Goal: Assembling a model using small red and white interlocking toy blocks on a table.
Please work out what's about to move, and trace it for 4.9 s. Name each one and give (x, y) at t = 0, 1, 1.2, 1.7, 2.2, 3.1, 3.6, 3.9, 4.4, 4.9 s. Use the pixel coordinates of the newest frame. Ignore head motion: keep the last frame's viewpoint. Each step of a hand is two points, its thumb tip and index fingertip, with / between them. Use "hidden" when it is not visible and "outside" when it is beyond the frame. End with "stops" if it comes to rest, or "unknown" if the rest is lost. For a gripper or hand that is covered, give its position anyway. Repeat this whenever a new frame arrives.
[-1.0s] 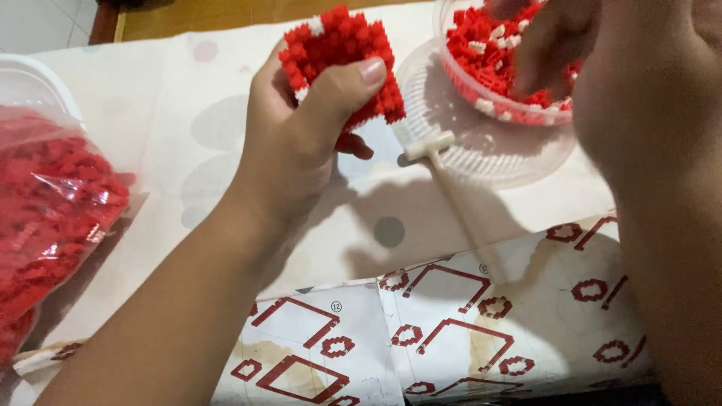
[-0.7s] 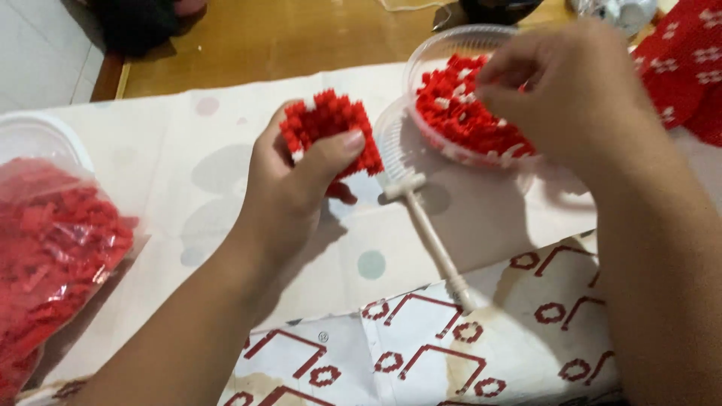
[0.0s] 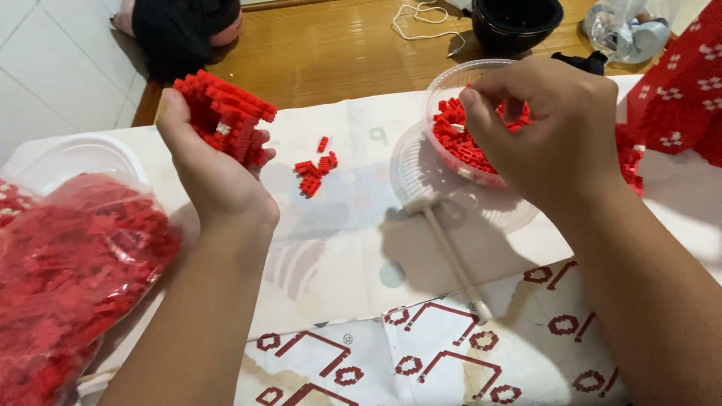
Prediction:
hollow red and white block model: (223, 116) (305, 147) (334, 165) (343, 170) (359, 189) (327, 150) (363, 170) (367, 172) stops
small red block piece: hidden hidden hidden hidden hidden hidden (420, 139) (425, 141) (411, 169) (414, 169)
left hand: (171, 98)/(220, 97) (285, 108)/(311, 139) (327, 133)/(325, 168) (339, 140)/(331, 173) (360, 172)/(332, 195) (294, 102)/(330, 113) (346, 129)/(362, 157) (366, 151)/(362, 159) (382, 166)/(373, 157) (381, 175)/(373, 158)
right hand: (476, 89)/(476, 105) (414, 159)/(423, 167) (408, 171)/(416, 176) (406, 164)/(416, 173) (406, 161)/(420, 177) (398, 196)/(394, 140) (416, 160)/(415, 119) (418, 168)/(423, 123) (422, 198)/(409, 149) (425, 193)/(414, 146)

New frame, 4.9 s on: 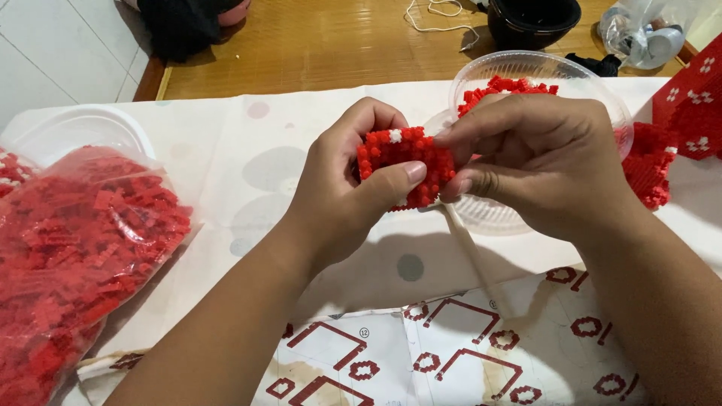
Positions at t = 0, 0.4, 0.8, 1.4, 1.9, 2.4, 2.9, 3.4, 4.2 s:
hollow red and white block model: (403, 168) (403, 168) (399, 163) (401, 167) (391, 157) (401, 164) (401, 167) (402, 170) (384, 160)
left hand: (416, 168)/(404, 150) (416, 167)/(402, 154) (419, 168)/(397, 149) (423, 170)/(397, 154) (405, 155)/(386, 143) (429, 176)/(399, 153) (431, 178)/(400, 154) (424, 171)/(403, 155) (394, 150)/(383, 144)
right hand: (457, 190)/(447, 140) (453, 192)/(447, 141) (446, 191)/(445, 138) (442, 194)/(449, 158) (446, 169)/(439, 144) (438, 177)/(433, 175) (436, 178)/(432, 175) (438, 171)/(431, 173) (456, 230)/(483, 239)

